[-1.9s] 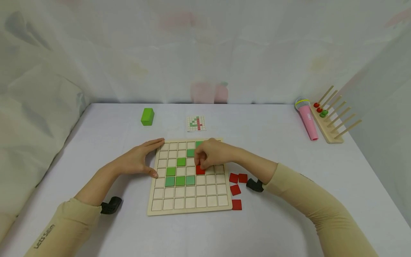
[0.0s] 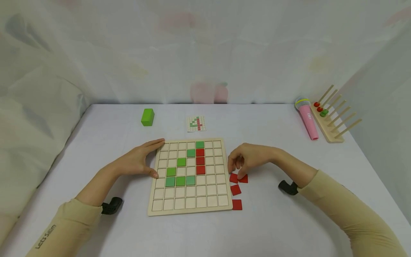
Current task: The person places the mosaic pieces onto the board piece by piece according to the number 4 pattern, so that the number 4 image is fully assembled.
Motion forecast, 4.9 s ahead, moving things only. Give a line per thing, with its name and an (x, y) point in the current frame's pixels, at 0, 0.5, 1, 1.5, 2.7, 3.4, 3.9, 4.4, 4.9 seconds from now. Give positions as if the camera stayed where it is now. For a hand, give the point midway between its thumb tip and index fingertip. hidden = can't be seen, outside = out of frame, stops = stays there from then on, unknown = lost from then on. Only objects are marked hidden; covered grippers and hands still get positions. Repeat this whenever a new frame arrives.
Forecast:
red square mosaic tile: (234, 178) (234, 178) (235, 178) (231, 173) (203, 173) (201, 180) stops
right hand: (230, 176) (230, 179) (232, 178) (229, 172) (196, 172) (195, 178) (194, 178) (195, 178) (204, 167)

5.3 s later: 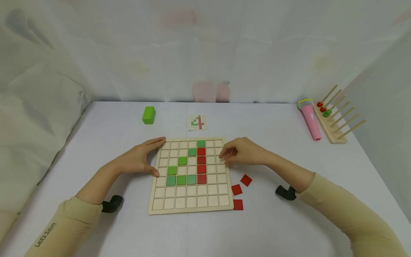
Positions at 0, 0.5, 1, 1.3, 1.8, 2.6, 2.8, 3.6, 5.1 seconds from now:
red square mosaic tile: (246, 180) (246, 180) (246, 180) (246, 180) (246, 179) (229, 174) (221, 174) (202, 183) (202, 190)
right hand: (219, 162) (235, 169) (241, 180) (241, 182) (242, 181) (222, 174) (215, 174) (197, 180) (198, 186)

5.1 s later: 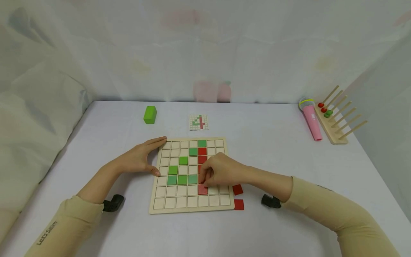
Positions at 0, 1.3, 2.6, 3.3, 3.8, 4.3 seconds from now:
red square mosaic tile: (238, 190) (238, 190) (239, 185) (220, 186) (208, 191) (203, 196)
right hand: (199, 186) (234, 188) (237, 184) (215, 186) (202, 191) (197, 196)

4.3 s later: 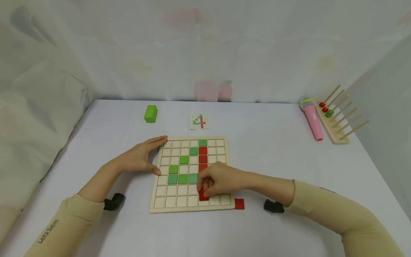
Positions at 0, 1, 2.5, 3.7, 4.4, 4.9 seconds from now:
red square mosaic tile: (240, 204) (240, 204) (240, 204) (237, 185) (218, 180) (212, 177)
right hand: (198, 195) (198, 199) (237, 206) (230, 185) (211, 179) (206, 175)

